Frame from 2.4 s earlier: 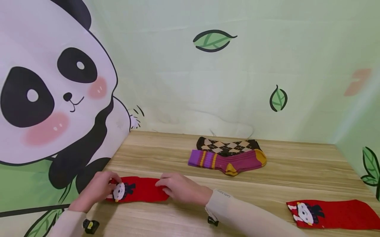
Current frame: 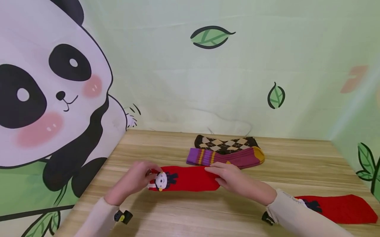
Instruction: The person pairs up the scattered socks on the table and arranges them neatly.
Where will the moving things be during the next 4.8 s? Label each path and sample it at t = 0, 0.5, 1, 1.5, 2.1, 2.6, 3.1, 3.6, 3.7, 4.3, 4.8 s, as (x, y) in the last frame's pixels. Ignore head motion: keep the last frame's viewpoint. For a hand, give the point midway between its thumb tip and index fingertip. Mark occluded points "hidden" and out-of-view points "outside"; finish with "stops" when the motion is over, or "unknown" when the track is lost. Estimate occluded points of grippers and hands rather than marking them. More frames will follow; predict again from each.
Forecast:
red sock with rabbit design: (186, 178) (206, 179) (220, 183) (231, 187) (232, 191) (233, 194) (234, 195) stops
left hand: (160, 171) (176, 173) (188, 175) (197, 179) (198, 181) (200, 183) stops
right hand: (207, 170) (224, 172) (236, 175) (246, 181) (247, 183) (247, 185) (248, 189) (248, 191) stops

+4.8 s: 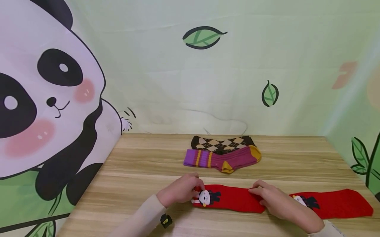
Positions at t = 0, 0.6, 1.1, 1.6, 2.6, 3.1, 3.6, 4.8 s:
left hand: (199, 186) (203, 185) (216, 180) (237, 178) (279, 179) (290, 188) (292, 194) (291, 199)
right hand: (246, 191) (248, 188) (267, 175) (287, 173) (310, 177) (318, 182) (321, 186) (322, 192)

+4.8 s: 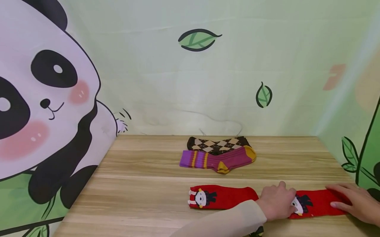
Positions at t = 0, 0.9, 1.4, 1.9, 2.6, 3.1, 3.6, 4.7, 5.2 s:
red sock with rabbit design: (319, 203) (320, 203) (320, 203) (322, 201) (318, 189) (307, 182) (295, 177) (260, 174) (248, 175)
left hand: (285, 197) (286, 197) (282, 199) (283, 196) (274, 185) (266, 179) (255, 172) (222, 167) (211, 167)
right hand: (315, 191) (319, 192) (321, 195) (327, 189) (330, 181) (322, 177) (312, 172) (280, 168) (267, 171)

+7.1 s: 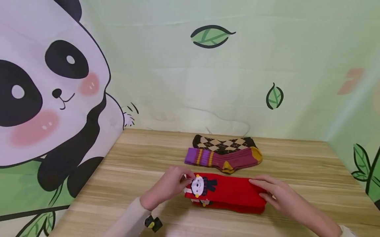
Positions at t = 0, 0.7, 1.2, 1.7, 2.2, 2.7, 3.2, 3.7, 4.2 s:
left hand: (192, 176) (191, 178) (192, 180) (192, 182) (192, 185) (193, 184) (198, 183) (205, 192) (203, 196)
right hand: (247, 184) (244, 186) (243, 189) (243, 191) (244, 194) (245, 194) (243, 189) (235, 196) (236, 199)

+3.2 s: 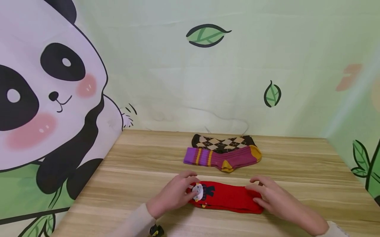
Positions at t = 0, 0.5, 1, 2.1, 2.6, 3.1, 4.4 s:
red sock with rabbit design: (225, 196) (225, 195) (225, 195) (225, 195) (225, 194) (225, 189) (225, 181)
left hand: (197, 182) (204, 192) (202, 195) (202, 197) (202, 195) (202, 190) (203, 181)
right hand: (242, 188) (235, 195) (236, 198) (236, 202) (236, 199) (235, 193) (235, 184)

